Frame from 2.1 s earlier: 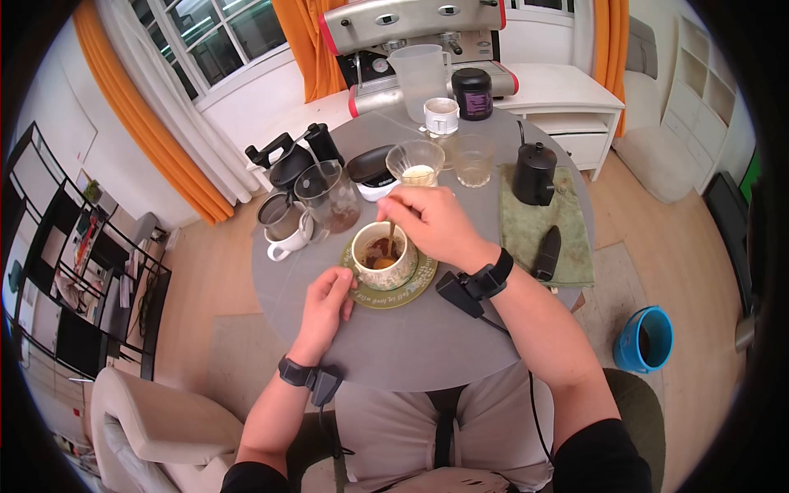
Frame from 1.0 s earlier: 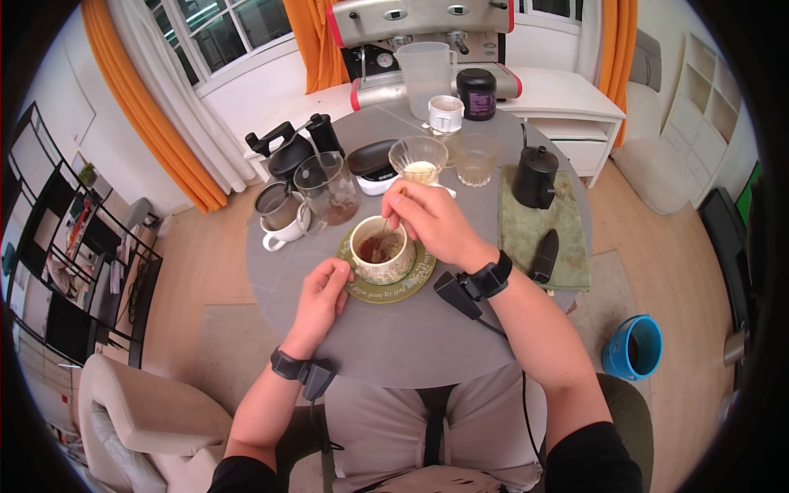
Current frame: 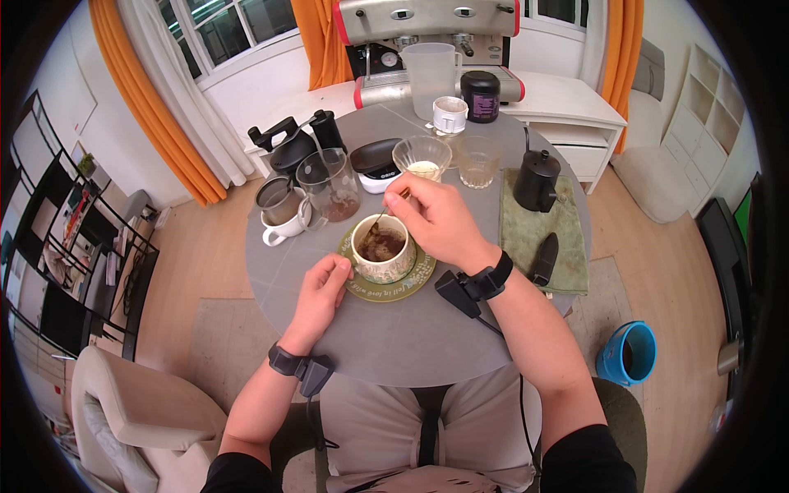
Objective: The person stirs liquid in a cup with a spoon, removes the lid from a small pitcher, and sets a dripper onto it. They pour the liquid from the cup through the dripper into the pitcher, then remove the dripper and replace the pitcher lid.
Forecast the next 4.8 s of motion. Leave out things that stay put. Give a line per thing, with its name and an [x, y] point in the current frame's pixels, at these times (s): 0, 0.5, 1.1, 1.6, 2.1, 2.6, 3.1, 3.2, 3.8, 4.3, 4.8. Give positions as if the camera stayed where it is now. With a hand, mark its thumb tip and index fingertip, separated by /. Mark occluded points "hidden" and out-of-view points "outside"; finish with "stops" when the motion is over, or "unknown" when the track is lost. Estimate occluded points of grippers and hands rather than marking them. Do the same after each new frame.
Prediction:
patterned ceramic cup with green handle: [383, 250] [383, 250] [383, 251] [385, 252] [386, 253] [389, 254] [385, 233] stops
gold spoon: [382, 213] [381, 215] [385, 218] [395, 223] [403, 220] [393, 232] [406, 224] [407, 223] [407, 204] stops
small black gooseneck pitcher: [536, 184] [536, 184] [536, 184] [536, 184] [536, 184] [536, 184] [536, 184] [536, 184] [536, 184] [531, 180] [524, 214]
round black pitcher lid: [542, 161] [542, 161] [542, 161] [542, 161] [542, 161] [542, 161] [542, 161] [542, 161] [542, 161] [538, 163] [541, 190]
right hand: [392, 197]/[397, 203] [391, 198]/[395, 203] [398, 191]/[400, 198] [397, 195]/[403, 197] [403, 182]/[405, 186] [387, 196]/[388, 212] [403, 178]/[406, 201] [403, 182]/[408, 203] [536, 164]/[542, 179] [544, 185]/[540, 197] [571, 212]/[580, 228]

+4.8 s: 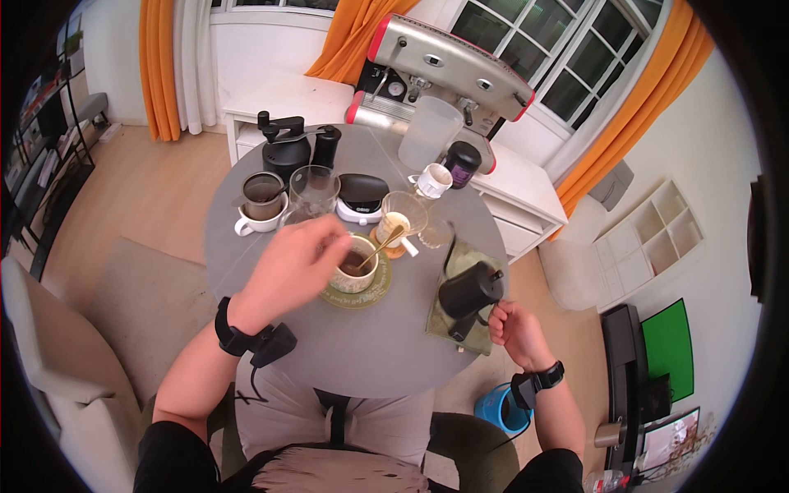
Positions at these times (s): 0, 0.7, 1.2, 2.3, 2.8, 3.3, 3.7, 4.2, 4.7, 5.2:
small black gooseneck pitcher: [469, 292] [401, 346] [398, 340] [394, 339] [396, 341] [394, 340] [386, 337] [389, 340] [389, 336] [390, 333]
round black pitcher lid: [488, 281] [417, 332] [415, 329] [411, 329] [409, 327] [412, 316] [414, 303] [460, 283] [467, 279] [465, 277]
left hand: [347, 245]/[338, 244] [419, 341]/[409, 322] [412, 333]/[402, 323] [416, 336]/[403, 319] [416, 329]/[394, 325] [418, 307]/[390, 317] [421, 287]/[394, 298] [468, 274]/[447, 270] [473, 267]/[471, 264] [521, 265]/[503, 259]
right hand: [503, 303]/[506, 316] [428, 346]/[432, 360] [419, 342]/[416, 353] [417, 341]/[408, 351] [416, 340]/[412, 354] [413, 342]/[408, 355] [407, 340]/[404, 355] [409, 351]/[406, 353] stops

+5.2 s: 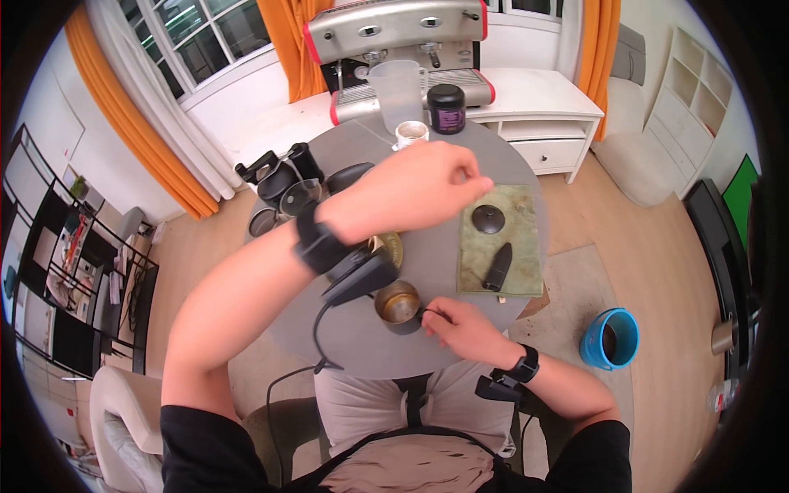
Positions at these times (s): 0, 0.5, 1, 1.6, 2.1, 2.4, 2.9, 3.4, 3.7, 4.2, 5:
patterned ceramic cup with green handle: [351, 246] [351, 246] [356, 251] [346, 273] [342, 276] stops
gold spoon: [373, 226] [373, 226] [372, 232] [349, 249] [336, 255] stops
green saucer with lettering: [386, 251] [386, 251] [382, 256] [361, 280] [343, 286] stops
small black gooseneck pitcher: [399, 307] [415, 309] [425, 299] [416, 287] [405, 280] [394, 279] stops
clear ribbed glass dripper: [384, 186] [384, 186] [384, 186] [384, 186] [384, 186] [384, 186] [383, 184] [381, 160] [400, 219] [400, 255] [402, 258]
left hand: [480, 185]/[464, 188] [316, 263]/[313, 264] [334, 284]/[332, 269] [318, 301]/[318, 283] [312, 292]/[314, 285] [313, 290]/[312, 288] [313, 292]/[314, 291] [313, 290]/[313, 289] [314, 291]/[315, 291] [312, 289]/[313, 290] [310, 287]/[313, 303]
right hand: [426, 317]/[428, 323] [457, 313]/[454, 322] [468, 315]/[462, 324] [452, 300]/[455, 312] [442, 292]/[438, 306] [431, 289]/[432, 297] [368, 203]/[378, 144] [369, 189]/[376, 119] [384, 248]/[370, 157] [393, 295]/[374, 214] [374, 235]/[382, 209]

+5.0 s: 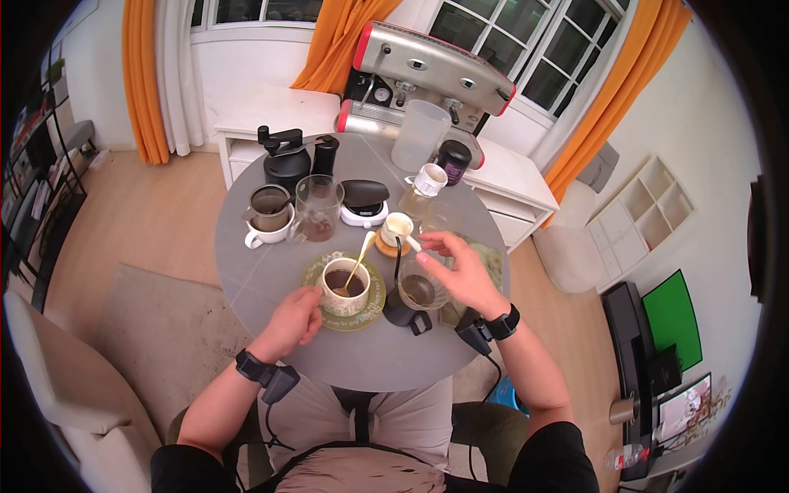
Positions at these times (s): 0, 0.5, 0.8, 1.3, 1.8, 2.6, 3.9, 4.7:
patterned ceramic cup with green handle: [345, 286] [372, 249] [376, 250] [338, 269] [316, 260] [303, 248] [391, 240] [382, 220]
gold spoon: [357, 263] [388, 220] [391, 222] [351, 241] [329, 231] [316, 215] [410, 232] [420, 209]
small black gooseneck pitcher: [408, 302] [408, 302] [408, 302] [414, 302] [384, 280] [359, 292] [373, 299] [373, 299]
clear ribbed glass dripper: [422, 283] [422, 283] [422, 283] [426, 285] [400, 255] [366, 274] [382, 283] [382, 283]
left hand: [318, 288]/[317, 306] [331, 246]/[326, 272] [334, 246]/[330, 273] [296, 266]/[295, 290] [274, 260]/[275, 286] [255, 247]/[254, 276] [355, 223]/[343, 248] [343, 203]/[337, 229]
right hand: [420, 259]/[424, 237] [455, 226]/[450, 226] [460, 293]/[453, 297] [433, 318]/[429, 333] [418, 291]/[416, 310] [390, 297]/[392, 312] [444, 217]/[427, 220] [457, 215]/[438, 209]

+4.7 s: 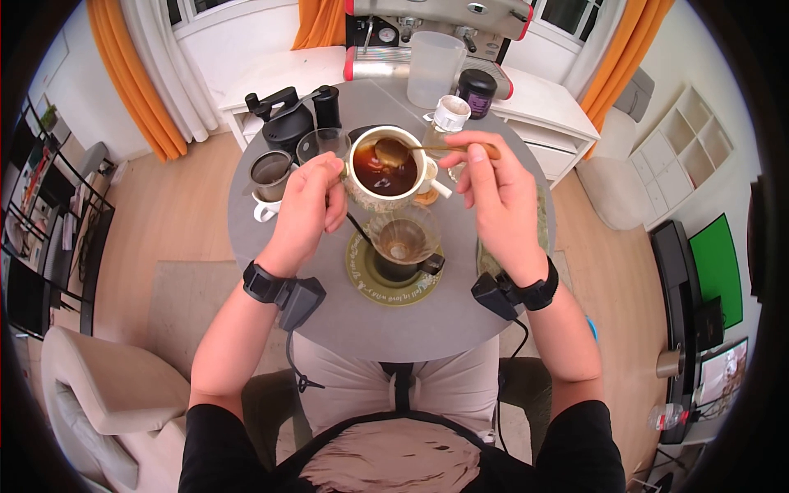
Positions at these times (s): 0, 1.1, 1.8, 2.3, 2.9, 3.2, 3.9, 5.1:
patterned ceramic cup with green handle: [386, 168] [396, 178] [397, 186] [400, 193] [403, 199] [405, 204] [416, 212] [407, 209]
gold spoon: [432, 148] [445, 170] [447, 189] [451, 204] [455, 221] [454, 227] [463, 245] [446, 248]
left hand: [333, 157]/[331, 188] [363, 184]/[345, 205] [367, 202]/[345, 214] [365, 208]/[344, 221] [375, 225]/[348, 228] [378, 232]/[349, 234] [385, 248]/[360, 248] [381, 237]/[359, 239]
right hand: [473, 149]/[448, 145] [488, 179]/[466, 165] [483, 210]/[466, 193] [478, 235]/[467, 213] [476, 254]/[470, 233] [472, 261]/[466, 241] [471, 274]/[468, 254] [464, 280]/[458, 266]

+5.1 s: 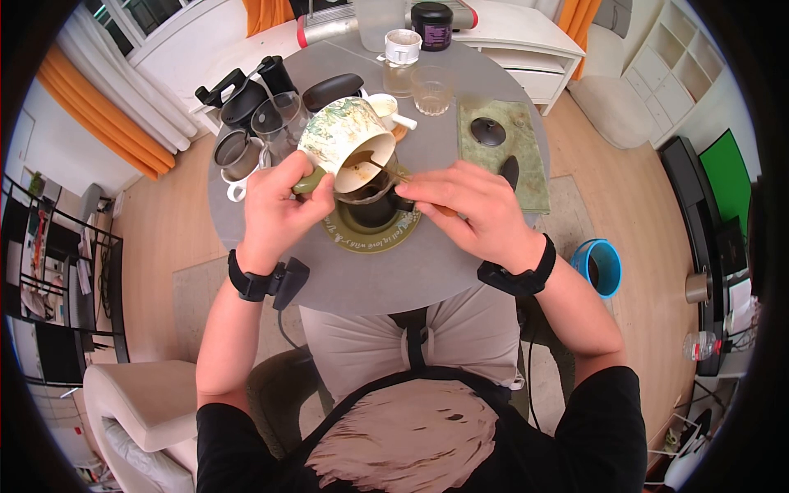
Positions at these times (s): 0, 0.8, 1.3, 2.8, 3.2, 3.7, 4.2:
patterned ceramic cup with green handle: [346, 144] [343, 138] [339, 138] [306, 140] [280, 153] [255, 170] [271, 188]
gold spoon: [392, 174] [416, 190] [415, 181] [329, 106] [300, 121] [273, 141] [290, 165]
clear ribbed glass dripper: [367, 184] [367, 184] [367, 184] [367, 184] [367, 172] [372, 129] [374, 78]
left hand: [327, 180]/[301, 187] [329, 178]/[303, 186] [326, 178]/[301, 185] [248, 145]/[248, 190] [222, 168]/[226, 215] [202, 190]/[210, 234] [224, 203]/[236, 235]
right hand: [423, 206]/[407, 189] [450, 209]/[436, 197] [452, 204]/[436, 192] [381, 167]/[403, 95] [357, 212]/[363, 108] [358, 152]/[386, 76] [358, 96]/[399, 44]

